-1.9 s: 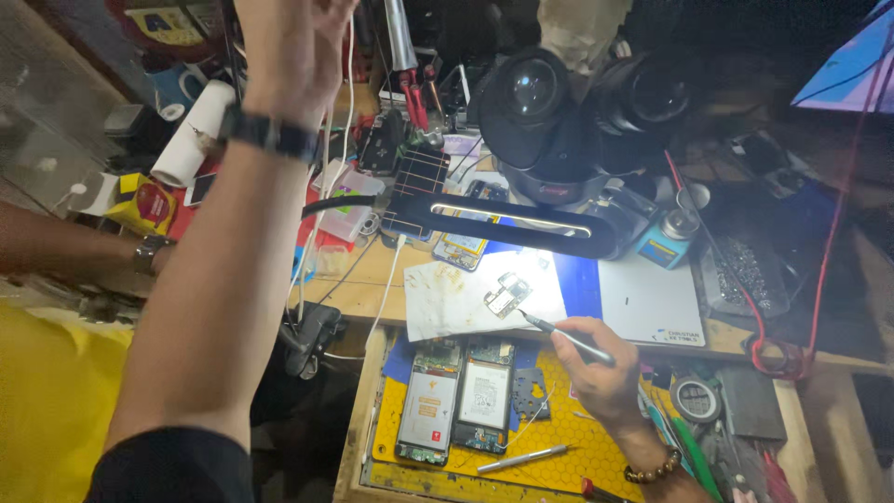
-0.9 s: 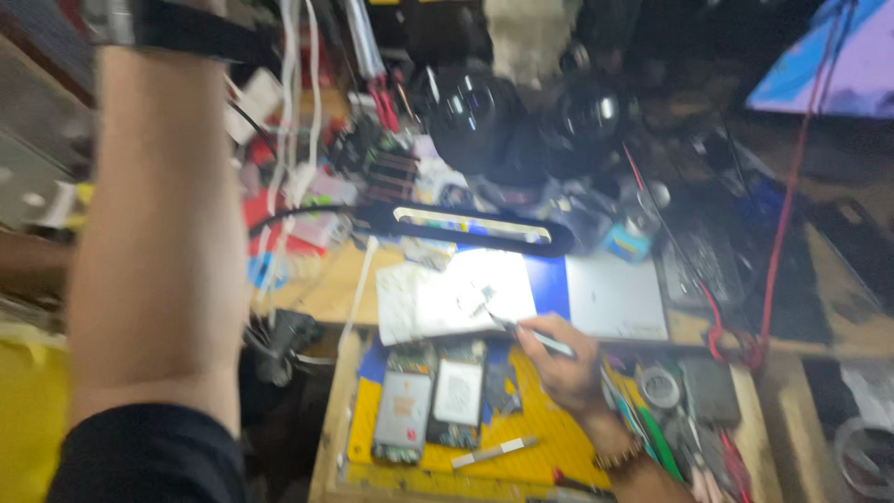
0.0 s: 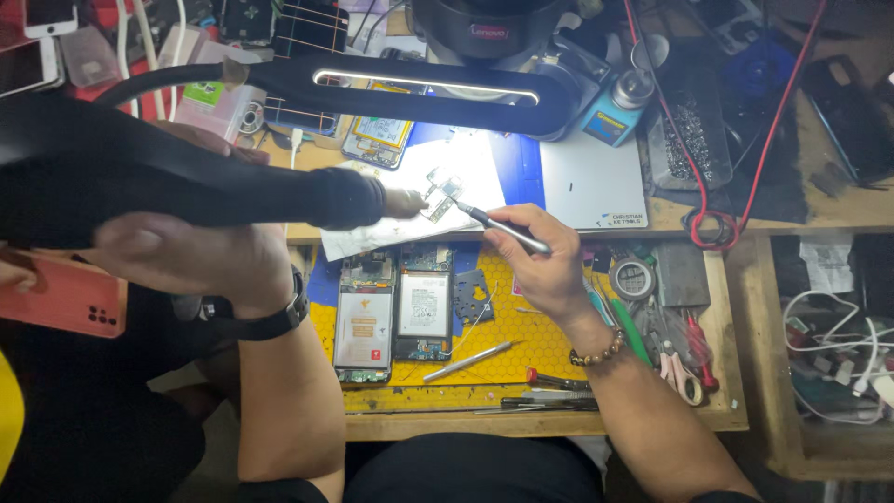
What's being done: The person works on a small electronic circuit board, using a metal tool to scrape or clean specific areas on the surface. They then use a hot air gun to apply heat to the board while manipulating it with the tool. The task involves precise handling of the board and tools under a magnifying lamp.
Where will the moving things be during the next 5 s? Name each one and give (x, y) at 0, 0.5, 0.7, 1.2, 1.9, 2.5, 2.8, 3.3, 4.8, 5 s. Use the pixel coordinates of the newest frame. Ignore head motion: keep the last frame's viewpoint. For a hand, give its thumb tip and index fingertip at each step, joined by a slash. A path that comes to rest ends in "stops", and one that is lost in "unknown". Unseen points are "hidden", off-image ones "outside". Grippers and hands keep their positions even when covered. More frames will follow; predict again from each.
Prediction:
black hot air gun: (189, 184) (266, 132) (274, 129) (288, 132) (300, 130) (292, 130) (289, 130) (296, 135) (298, 128) (297, 128)
left hand: (152, 184)/(109, 123) (284, 175)/(211, 101) (306, 174)/(231, 97) (317, 179)/(250, 107) (337, 175)/(275, 114) (317, 170)/(255, 109) (314, 171)/(244, 105) (320, 171)/(259, 110) stops

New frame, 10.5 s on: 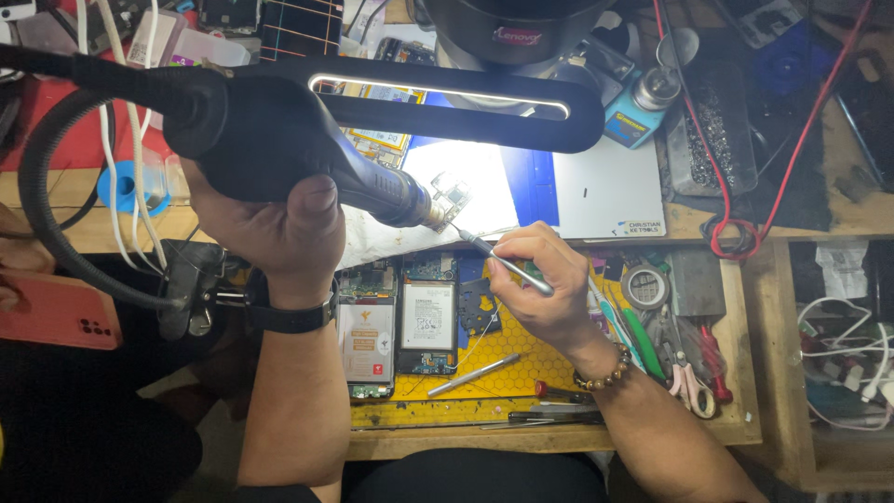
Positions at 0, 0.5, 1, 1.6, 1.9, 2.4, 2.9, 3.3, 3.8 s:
left hand: (322, 195)/(245, 110) (334, 196)/(263, 114) (334, 194)/(256, 109) (331, 197)/(264, 113) (335, 199)/(266, 111) (335, 200)/(272, 123) (338, 193)/(269, 117) (337, 192)/(267, 116) (341, 189)/(270, 110)

